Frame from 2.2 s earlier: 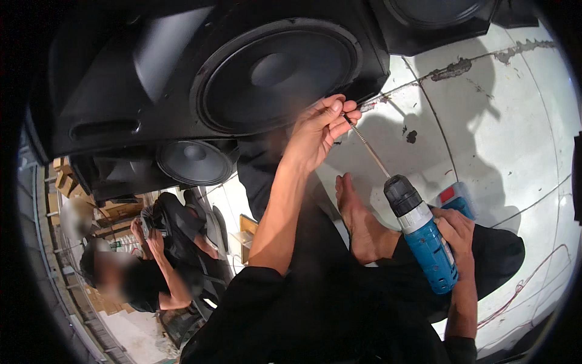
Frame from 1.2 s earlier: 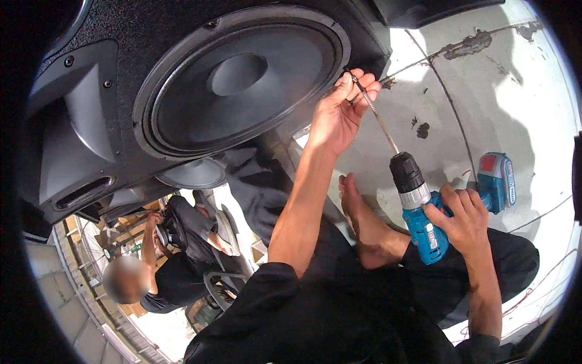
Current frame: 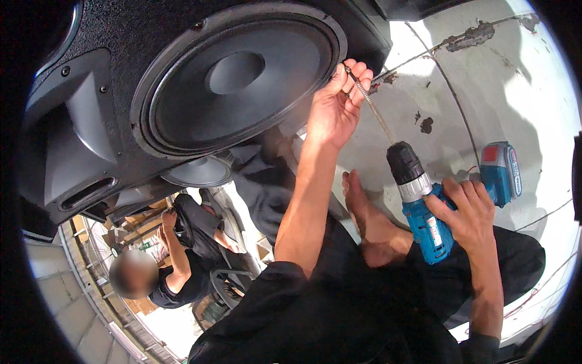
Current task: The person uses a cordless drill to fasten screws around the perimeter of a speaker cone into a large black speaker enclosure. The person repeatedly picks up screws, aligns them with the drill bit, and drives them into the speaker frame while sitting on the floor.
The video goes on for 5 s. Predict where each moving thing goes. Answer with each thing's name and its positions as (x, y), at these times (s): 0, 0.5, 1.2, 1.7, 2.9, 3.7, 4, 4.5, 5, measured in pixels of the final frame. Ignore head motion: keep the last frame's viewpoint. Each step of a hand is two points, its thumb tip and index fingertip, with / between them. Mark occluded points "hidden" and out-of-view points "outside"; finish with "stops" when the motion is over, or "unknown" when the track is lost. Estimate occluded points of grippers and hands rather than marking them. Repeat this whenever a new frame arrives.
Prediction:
blue cordless drill: (424, 217) (428, 210) (428, 209) (428, 208) (427, 202) (425, 198) (426, 196) (427, 195) (428, 192)
left hand: (337, 65)/(350, 66) (339, 65)/(351, 58) (340, 64)/(349, 58) (339, 64)/(348, 58) (435, 198)/(426, 191) (433, 191)/(425, 186) (433, 189)/(426, 186) (433, 187)/(429, 186) (434, 183)/(427, 184)
right hand: (442, 208)/(431, 200) (446, 202)/(430, 191) (445, 201)/(430, 190) (446, 199)/(428, 188) (448, 193)/(433, 182) (447, 190)/(432, 177) (447, 187)/(427, 176) (448, 185)/(432, 173) (448, 183)/(432, 170)

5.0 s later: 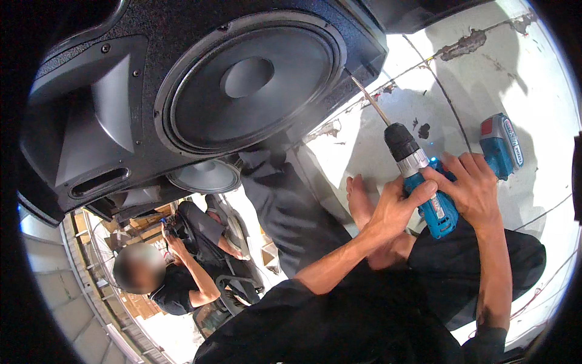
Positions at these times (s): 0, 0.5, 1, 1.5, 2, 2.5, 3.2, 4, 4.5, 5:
blue cordless drill: (426, 191) (446, 232) (429, 293) (402, 310) (351, 307) (377, 267) (365, 268) (339, 264) (336, 260) (333, 255)
small black screw: hidden hidden (253, 175) (223, 186) (218, 159) (208, 134) (208, 129) (197, 132) (196, 126) (194, 123)
left hand: (431, 182)/(426, 185) (360, 178)/(366, 166) (242, 177)/(240, 170) (210, 183)/(214, 179) (200, 158)/(211, 146) (198, 141)/(209, 133) (199, 137)/(205, 133) (194, 138)/(195, 130) (189, 135)/(196, 120) (191, 131)/(193, 121)
right hand: (446, 183)/(429, 170) (464, 227)/(452, 214) (407, 285)/(438, 265) (382, 295)/(409, 277) (329, 295)/(339, 285) (360, 260)/(383, 242) (355, 258)/(361, 245) (335, 260)/(341, 247) (333, 257)/(334, 246) (334, 255)/(331, 246)

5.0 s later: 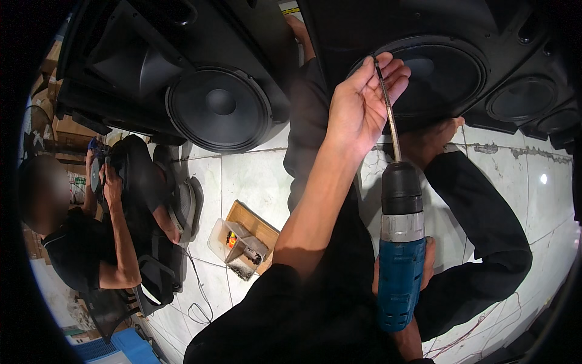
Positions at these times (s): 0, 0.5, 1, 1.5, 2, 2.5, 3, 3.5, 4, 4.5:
blue cordless drill: (401, 253) (398, 248) (396, 243) (385, 228) (383, 217) (375, 210) (424, 285) (451, 291) (492, 279) (468, 262)
small black screw: (376, 59) (374, 58) (366, 49) (366, 49) (366, 49) (366, 49) hidden hidden hidden hidden
left hand: (366, 60)/(390, 60) (363, 57)/(388, 58) (361, 240)/(382, 187) (373, 317)/(395, 292) (384, 292)/(396, 285) (352, 299)/(383, 281) outside outside (322, 25)/(299, 14) (264, 247)/(261, 243)
right hand: (383, 258)/(425, 237) (379, 255)/(422, 234) (369, 248)/(400, 219) (373, 243)/(399, 224) (372, 232)/(398, 214) (375, 229)/(395, 204) (411, 280)/(439, 267) (430, 289)/(468, 279) (456, 269)/(467, 257) (438, 268)/(446, 251)

